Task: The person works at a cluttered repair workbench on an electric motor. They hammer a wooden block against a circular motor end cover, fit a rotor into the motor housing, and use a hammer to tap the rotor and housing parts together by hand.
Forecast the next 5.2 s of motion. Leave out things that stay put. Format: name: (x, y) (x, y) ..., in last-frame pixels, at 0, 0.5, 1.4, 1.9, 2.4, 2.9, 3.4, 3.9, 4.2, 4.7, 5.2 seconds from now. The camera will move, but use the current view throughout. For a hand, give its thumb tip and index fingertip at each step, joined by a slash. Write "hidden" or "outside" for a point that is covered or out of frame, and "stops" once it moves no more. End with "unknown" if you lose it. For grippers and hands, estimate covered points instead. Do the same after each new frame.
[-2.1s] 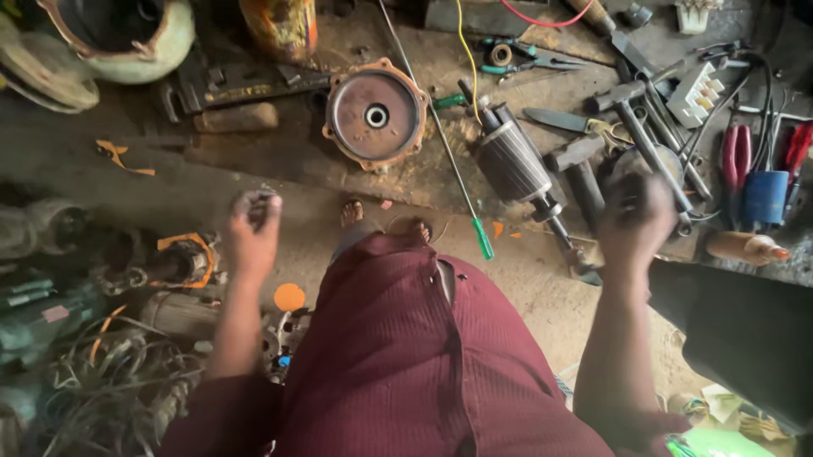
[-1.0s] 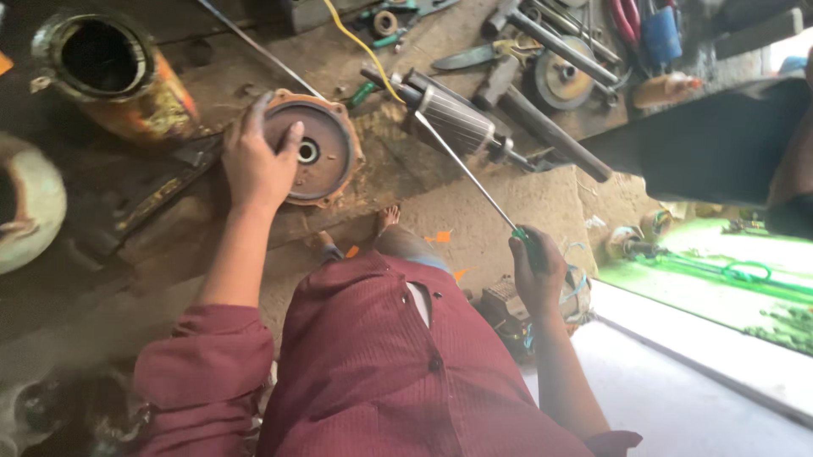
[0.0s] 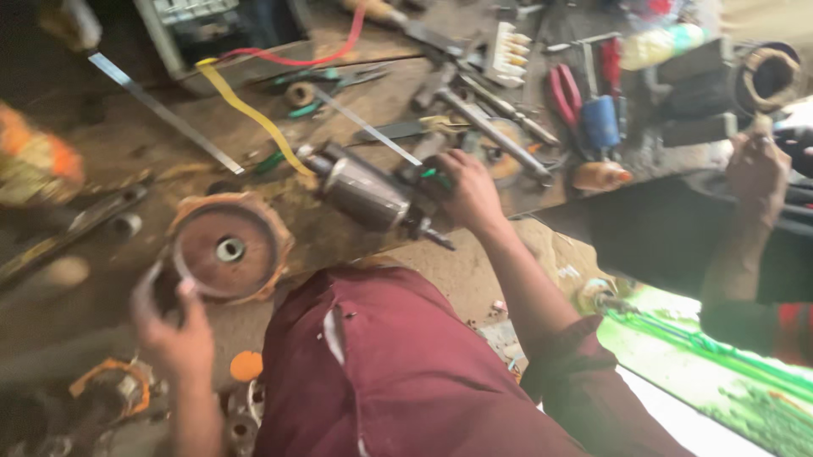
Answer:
round rusty motor end cover: (230, 248) (230, 248) (230, 248) (230, 248) (230, 248) (224, 242) (229, 246) (224, 254) (222, 258) (211, 273) (211, 270)
long green-handled screwdriver: (384, 141) (381, 204) stops
small grey piece of sandpaper: hidden hidden hidden hidden hidden (406, 244) (364, 295) (325, 312) (309, 298) (287, 275) (282, 266)
left hand: (190, 280)/(161, 271) (179, 331)/(151, 325) (203, 337)/(187, 332) (199, 361)/(187, 358) (299, 250)/(278, 232) (294, 247)/(294, 229) (295, 229)/(293, 229) (290, 237)/(299, 232) (249, 181)/(255, 160) (209, 218)/(196, 202) (205, 222)/(190, 204)
right hand: (427, 185)/(433, 166) (541, 33)/(563, 15) (560, 44)/(567, 34) unknown

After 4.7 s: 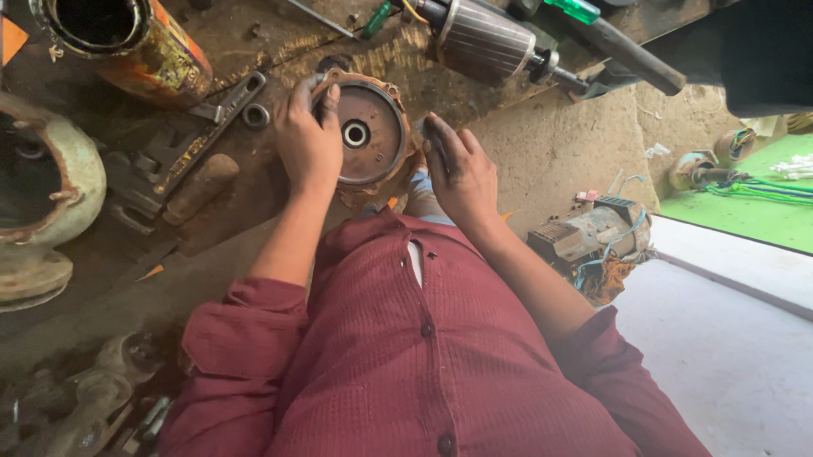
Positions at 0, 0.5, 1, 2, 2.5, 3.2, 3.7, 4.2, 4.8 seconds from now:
round rusty motor end cover: (357, 133) (354, 133) (354, 129) (356, 132) (357, 129) (357, 128) (359, 123) (359, 118) (362, 101)
left hand: (343, 75)/(324, 65) (337, 85)/(317, 71) (333, 82)/(312, 68) (341, 86)/(322, 72) (345, 81)/(329, 70) (350, 79)/(333, 65) (352, 75)/(336, 61) (347, 81)/(291, 67) (365, 61)/(323, 33)
right hand: (426, 150)/(429, 115) (416, 146)/(417, 112) (415, 143)/(417, 108) (420, 133)/(409, 94) (417, 126)/(405, 90) (417, 110)/(394, 76) (413, 103)/(386, 71) (420, 99)/(398, 76) (421, 83)/(394, 53)

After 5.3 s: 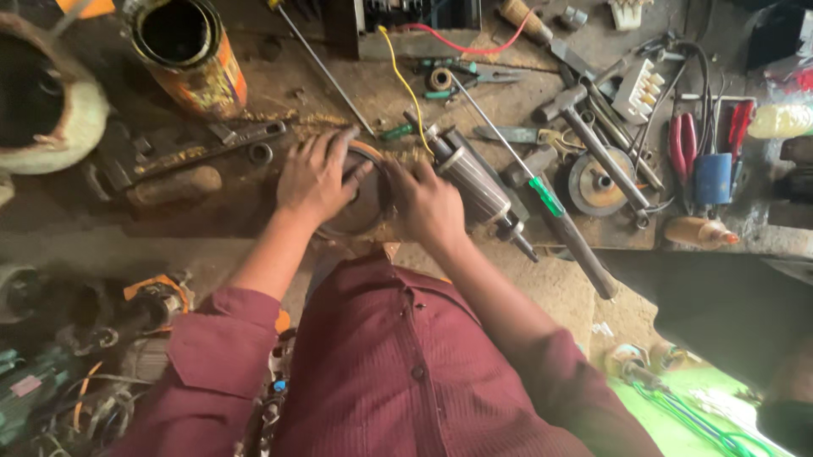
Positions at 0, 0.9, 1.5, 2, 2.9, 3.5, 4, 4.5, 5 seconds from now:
small grey piece of sandpaper: hidden hidden hidden hidden hidden (424, 184) (404, 209) (404, 218) hidden
left hand: (369, 167)/(351, 127) (354, 161)/(315, 131) (356, 160)/(317, 130) (365, 182)/(338, 136) (367, 183)/(344, 134) (386, 195)/(325, 136) (390, 236)/(359, 151) stops
right hand: (395, 204)/(389, 164) (394, 189)/(385, 157) (398, 185)/(382, 150) (398, 189)/(383, 164) (400, 195)/(381, 159) (421, 193)/(418, 169) (402, 217)/(406, 193) (401, 220)/(410, 199) (398, 225)/(411, 193)

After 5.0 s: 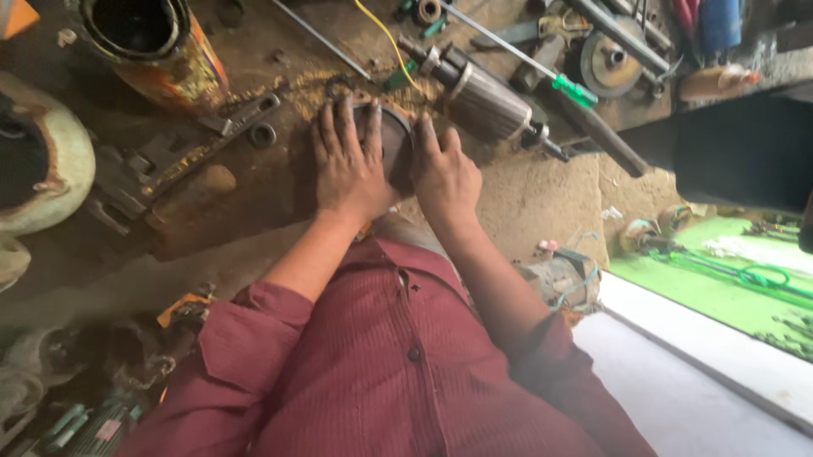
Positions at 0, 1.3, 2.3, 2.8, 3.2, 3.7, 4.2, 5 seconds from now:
round rusty motor end cover: (371, 151) (367, 155) (365, 144) (363, 148) (364, 147) (357, 144) (351, 162) (355, 161)
left hand: (415, 180)/(371, 99) (391, 195)/(380, 119) (369, 132)/(318, 89) (366, 142)/(332, 91) (361, 146)/(339, 81) (368, 127)/(305, 103) (358, 153)/(326, 99) (363, 149)/(323, 96)
right hand: (424, 163)/(428, 126) (424, 146)/(414, 116) (422, 128)/(393, 94) (411, 123)/(389, 92) (414, 122)/(382, 88) (407, 123)/(379, 89) (402, 131)/(380, 112) (399, 128)/(377, 106)

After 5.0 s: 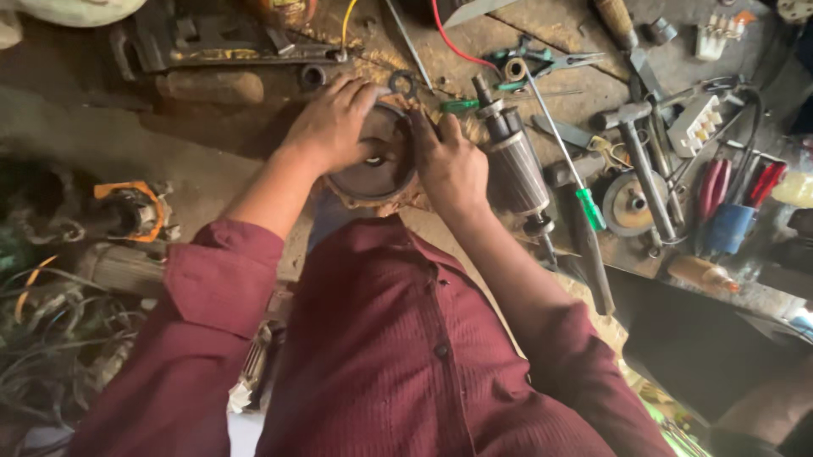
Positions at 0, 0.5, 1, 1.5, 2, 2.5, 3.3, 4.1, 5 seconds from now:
small grey piece of sandpaper: hidden hidden hidden (427, 146) (431, 155) hidden hidden (424, 209) (422, 183)
left hand: (386, 151)/(381, 85) (386, 149)/(382, 86) (382, 144)/(382, 81) (401, 133)/(336, 80) (403, 150)/(365, 81) (409, 152)/(389, 65) (429, 127)/(423, 115) (404, 148)/(396, 101) (403, 152)/(394, 105)
right hand: (428, 151)/(422, 121) (429, 158)/(422, 125) (429, 155)/(420, 126) (427, 153)/(428, 141) (429, 152)/(429, 134) (424, 159)/(422, 150) (427, 191)/(427, 176) (419, 210)/(435, 196) (420, 195)/(435, 173)

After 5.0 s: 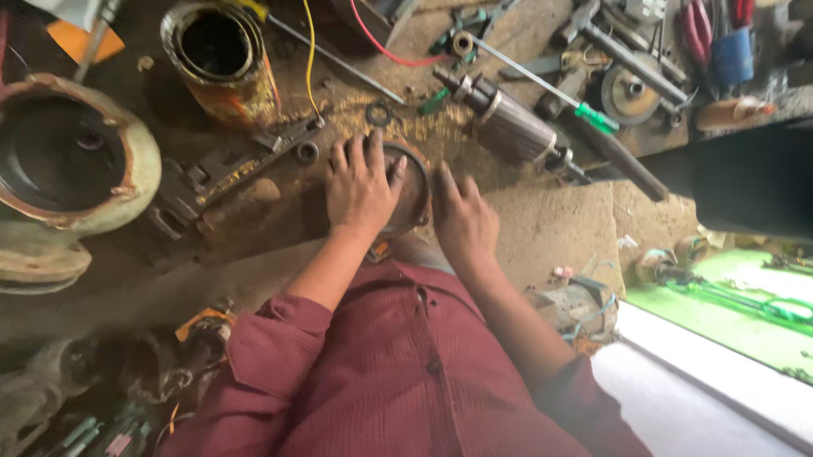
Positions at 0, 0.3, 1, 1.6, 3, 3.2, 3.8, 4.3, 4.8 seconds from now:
small grey piece of sandpaper: (434, 178) hidden hidden hidden hidden hidden (464, 164) (464, 186) (434, 197)
left hand: (404, 162)/(375, 129) (404, 161)/(375, 127) (404, 161)/(374, 127) (385, 176)/(367, 139) (398, 152)/(325, 115) (397, 152)/(329, 118) (385, 131)/(364, 121) (377, 118)/(364, 104) (397, 186)/(369, 138)
right hand: (438, 188)/(439, 163) (436, 180)/(437, 155) (427, 168)/(418, 147) (426, 182)/(429, 166) (412, 148)/(396, 134) (407, 142)/(385, 128) (465, 164)/(452, 150) (461, 198)/(461, 174) (436, 204)/(435, 184)

